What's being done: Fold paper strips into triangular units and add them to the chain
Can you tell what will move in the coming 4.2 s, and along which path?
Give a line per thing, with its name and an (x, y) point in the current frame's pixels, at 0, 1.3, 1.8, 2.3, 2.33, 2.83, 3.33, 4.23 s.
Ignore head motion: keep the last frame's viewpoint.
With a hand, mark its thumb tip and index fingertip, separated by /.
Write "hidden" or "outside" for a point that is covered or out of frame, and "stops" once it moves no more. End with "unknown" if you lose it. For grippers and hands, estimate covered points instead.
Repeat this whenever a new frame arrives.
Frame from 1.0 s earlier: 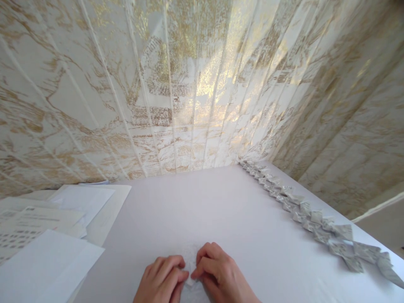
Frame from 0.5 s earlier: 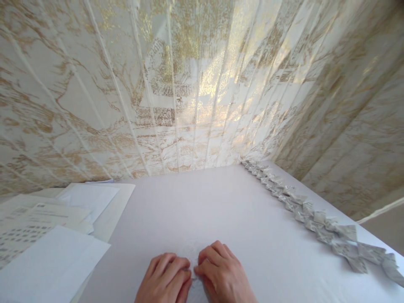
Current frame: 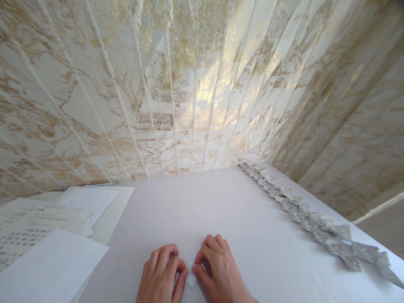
small white folded paper: (191, 270) (191, 270) (192, 268) (191, 270) (191, 270) (188, 279) (189, 274) (187, 271)
right hand: (199, 266)/(197, 269) (208, 269)/(194, 258) (193, 276)/(194, 272) (200, 271)/(195, 273) (201, 270)/(195, 274) (195, 270)/(195, 285) (198, 278)/(195, 284) (201, 269)/(194, 268)

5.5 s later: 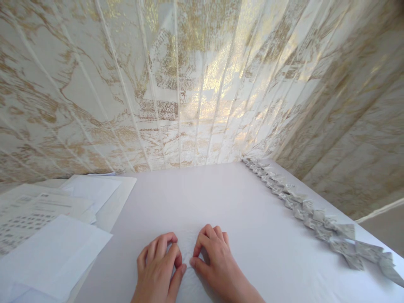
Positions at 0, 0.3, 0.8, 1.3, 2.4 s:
left hand: (179, 262)/(179, 269) (176, 265)/(178, 271) (169, 265)/(178, 271) (169, 270)/(176, 272) (176, 261)/(180, 261)
right hand: (197, 259)/(196, 258) (195, 259)/(195, 259) (198, 262)/(193, 258) (200, 266)/(185, 259) (198, 264)/(185, 256)

